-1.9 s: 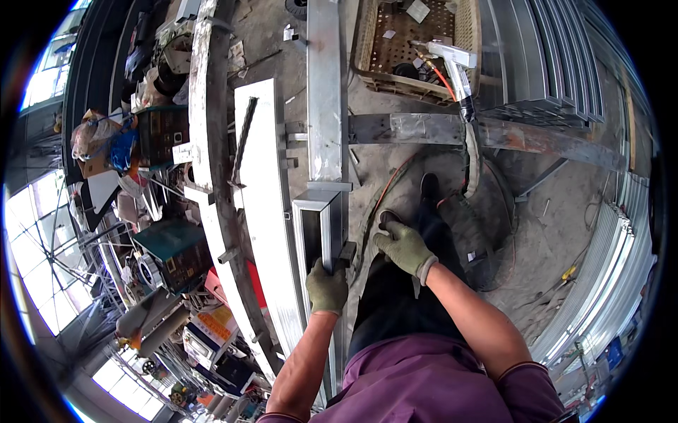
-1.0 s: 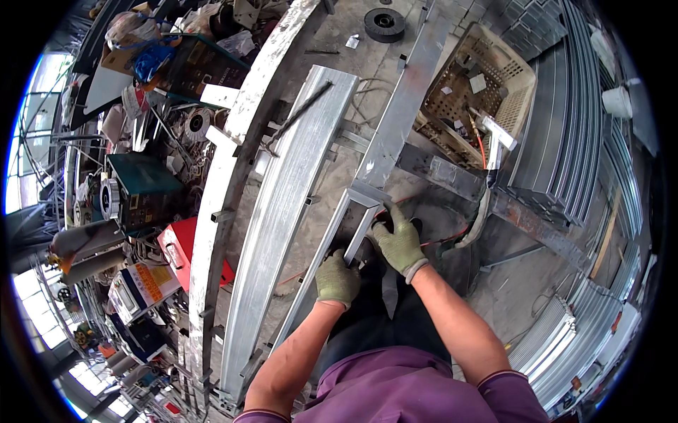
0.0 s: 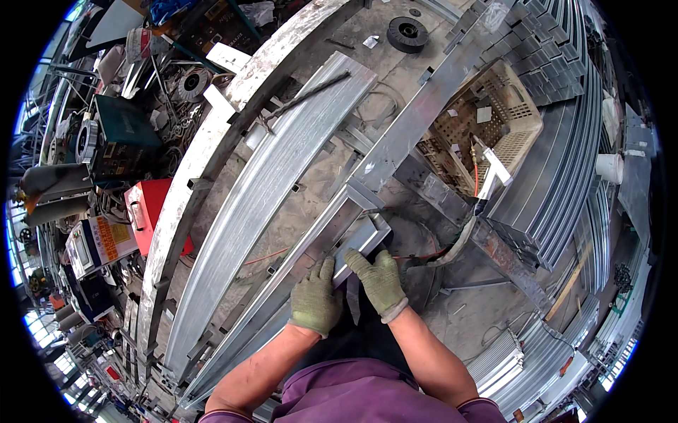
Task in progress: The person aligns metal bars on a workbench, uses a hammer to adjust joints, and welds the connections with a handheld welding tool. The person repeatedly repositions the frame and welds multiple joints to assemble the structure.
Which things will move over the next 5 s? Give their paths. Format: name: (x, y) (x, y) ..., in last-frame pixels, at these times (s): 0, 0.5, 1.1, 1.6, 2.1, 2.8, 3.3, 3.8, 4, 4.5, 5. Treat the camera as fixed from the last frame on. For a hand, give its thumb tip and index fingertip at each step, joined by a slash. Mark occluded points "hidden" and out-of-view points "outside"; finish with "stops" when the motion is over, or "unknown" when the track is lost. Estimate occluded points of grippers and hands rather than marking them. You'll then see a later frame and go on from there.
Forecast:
long galvanized rectangular steel tube: (307, 298) (303, 297) (313, 320) (311, 320) (300, 300) (295, 293) (296, 291) (303, 290) (298, 298) (293, 315) (278, 336)
left hand: (338, 290)/(331, 259) (334, 286)/(326, 254) (338, 324)/(338, 284) (338, 315)/(336, 281) (323, 288)/(319, 257) (323, 266)/(316, 255) (333, 259)/(322, 251) (344, 264)/(332, 249) (351, 266)/(337, 245) (294, 303)/(279, 281) (293, 288)/(278, 275)
right hand: (345, 256)/(352, 245) (342, 253)/(349, 244) (427, 249)/(388, 235) (398, 227)/(375, 238) (411, 226)/(400, 221) (400, 244)/(392, 244) (374, 228)/(375, 213) (385, 224)/(383, 204) (389, 227)/(390, 204) (388, 231)/(396, 219) (344, 258)/(346, 267)

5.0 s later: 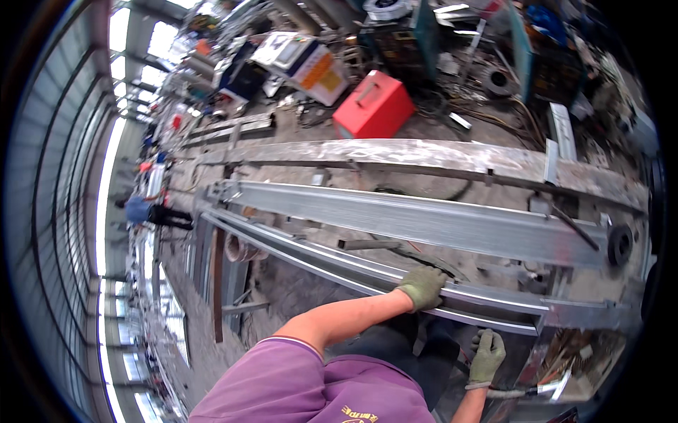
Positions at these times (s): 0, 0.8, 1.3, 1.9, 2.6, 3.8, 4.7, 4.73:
long galvanized rectangular steel tube: (339, 279) (339, 279) (339, 279) (339, 279) (339, 279) (423, 300) stops
ball-peen hammer with metal handle: (235, 190) (235, 190) (235, 190) (235, 189) (239, 179) (515, 382) (528, 370) (530, 371)
left hand: (438, 300)/(440, 281) (459, 297)/(467, 267) (250, 194)/(258, 198) (242, 190)/(246, 190) (241, 208)/(248, 210) (453, 314)/(452, 302) stops
right hand: (489, 330)/(480, 334) (489, 284)/(495, 283) (411, 256)/(429, 254) (392, 254)/(416, 256) (327, 231)/(343, 223) (515, 373)/(502, 373) (525, 356)/(512, 365) (529, 357)/(515, 366)

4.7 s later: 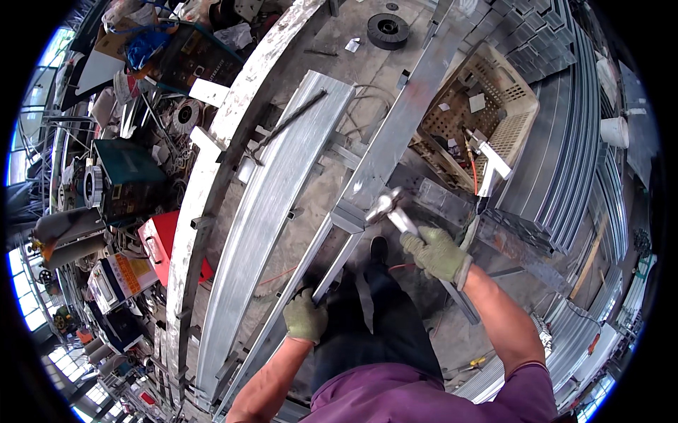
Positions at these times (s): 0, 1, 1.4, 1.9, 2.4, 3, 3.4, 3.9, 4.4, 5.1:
ball-peen hammer with metal handle: (417, 242) (421, 271) (415, 252) (428, 234) (406, 259) (399, 263) (377, 247) (386, 241) (381, 243) (377, 245)
left hand: (323, 298)/(312, 293) (312, 266)/(302, 254) (318, 263)/(307, 256) (325, 262)/(309, 255) (321, 263)/(309, 255) (318, 265)/(308, 249) (327, 262)/(308, 240) (342, 277)/(332, 252) (344, 271)/(334, 257) (347, 229)/(326, 208)
right hand: (403, 235)/(410, 249) (412, 265)/(407, 280) (404, 232)/(410, 247) (417, 219)/(417, 238) (405, 227)/(409, 249) (390, 237)/(392, 246) (370, 223)/(377, 232) (371, 223)/(375, 227) (367, 236)/(364, 228) (369, 231)/(373, 225)

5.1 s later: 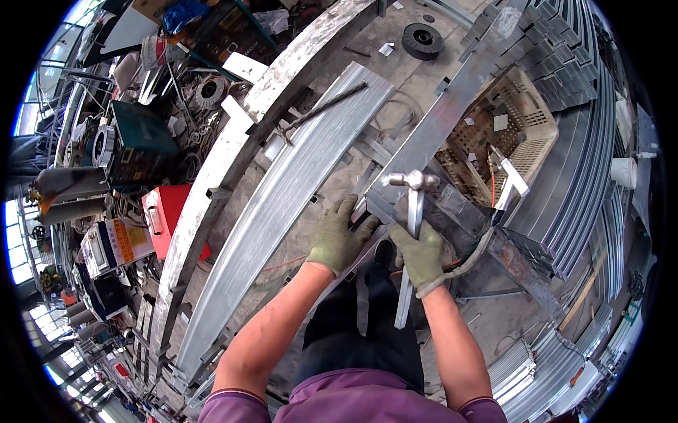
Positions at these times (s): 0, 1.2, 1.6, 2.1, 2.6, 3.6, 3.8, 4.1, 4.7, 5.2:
long galvanized rectangular steel tube: (320, 299) (327, 294) (327, 294) (327, 294) (325, 290) (326, 292) (327, 290) (323, 288) (319, 288) (308, 306)
ball-peen hammer with metal handle: (412, 235) (403, 226) (403, 227) (405, 225) (405, 226) (430, 222) (427, 225) (425, 224) (424, 234) (430, 256)
left hand: (372, 222)/(352, 199) (374, 226)/(357, 206) (377, 230)/(358, 209) (377, 230)/(360, 209) (382, 227)/(358, 208) (385, 223)/(359, 208) (384, 222)/(359, 211) (380, 222)/(359, 209) (379, 221)/(354, 199) (337, 248)/(330, 232)
right hand: (393, 226)/(397, 221) (385, 224)/(389, 220) (386, 228)/(391, 223) (389, 229)/(390, 224) (389, 226)/(388, 221) (424, 209)/(425, 235) (419, 216)/(422, 242) (416, 214)/(420, 239) (420, 223)/(415, 246) (420, 247)/(414, 264)

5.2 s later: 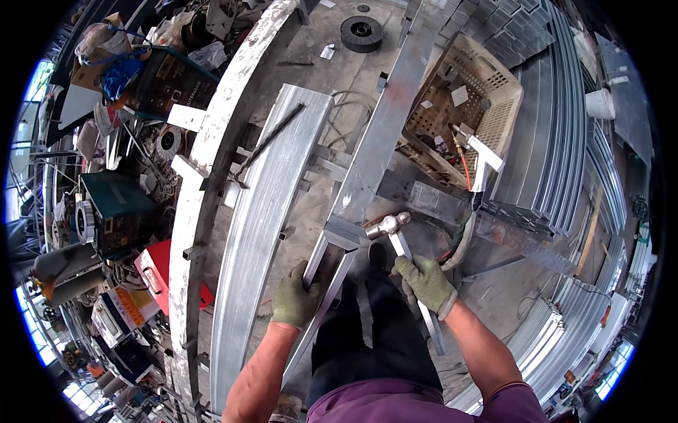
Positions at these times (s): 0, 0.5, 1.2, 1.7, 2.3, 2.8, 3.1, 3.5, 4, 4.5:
long galvanized rectangular steel tube: (307, 336) (307, 336) (307, 336) (307, 336) (307, 336) (307, 336) (309, 333) (320, 330) (329, 329) (331, 324)
ball-peen hammer with metal handle: (409, 266) (402, 269) (404, 269) (418, 271) (394, 172) (396, 177) stops
left hand: (317, 278)/(307, 263) (322, 276)/(310, 262) (322, 275)/(309, 261) (316, 270)/(306, 256) (318, 273)/(308, 256) (321, 273)/(309, 253) (325, 270)/(312, 251) (332, 274)/(314, 254) (334, 278)/(318, 255) (334, 280)/(319, 255)
right hand: (397, 260)/(397, 275) (392, 258)/(392, 274) (393, 255)/(392, 276) (405, 256)/(404, 269) (388, 171)/(395, 152) (356, 272)/(371, 273) (325, 268)/(354, 277) (336, 265)/(356, 280) (352, 273)/(368, 280) (383, 252)/(377, 235)

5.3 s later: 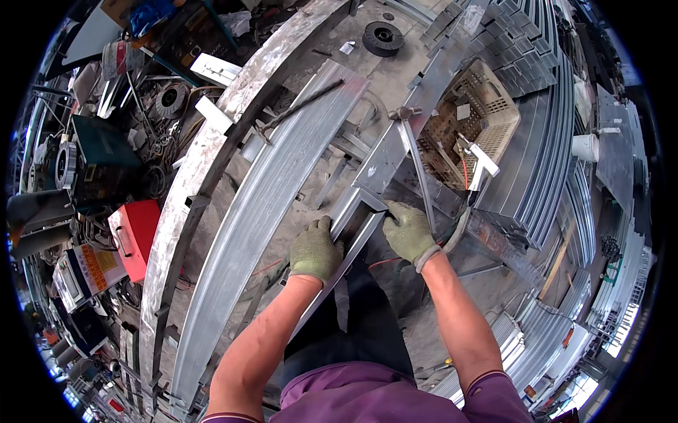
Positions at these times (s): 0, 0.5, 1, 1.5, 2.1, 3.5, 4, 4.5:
long galvanized rectangular steel tube: (323, 294) (320, 295) (315, 301) (304, 311) (301, 311) (297, 324) (311, 312) (310, 309)
left hand: (339, 242)/(326, 222) (340, 238)/(327, 222) (342, 246)/(329, 217) (348, 265)/(332, 245) (338, 259)/(330, 251) (262, 377)/(253, 371) stops
right hand: (388, 219)/(385, 203) (388, 210)/(383, 197) (382, 203)/(376, 197) (388, 223)/(379, 213) (380, 223)/(368, 206) (379, 218)/(389, 185) (376, 222)/(389, 191) (364, 221)/(388, 192)

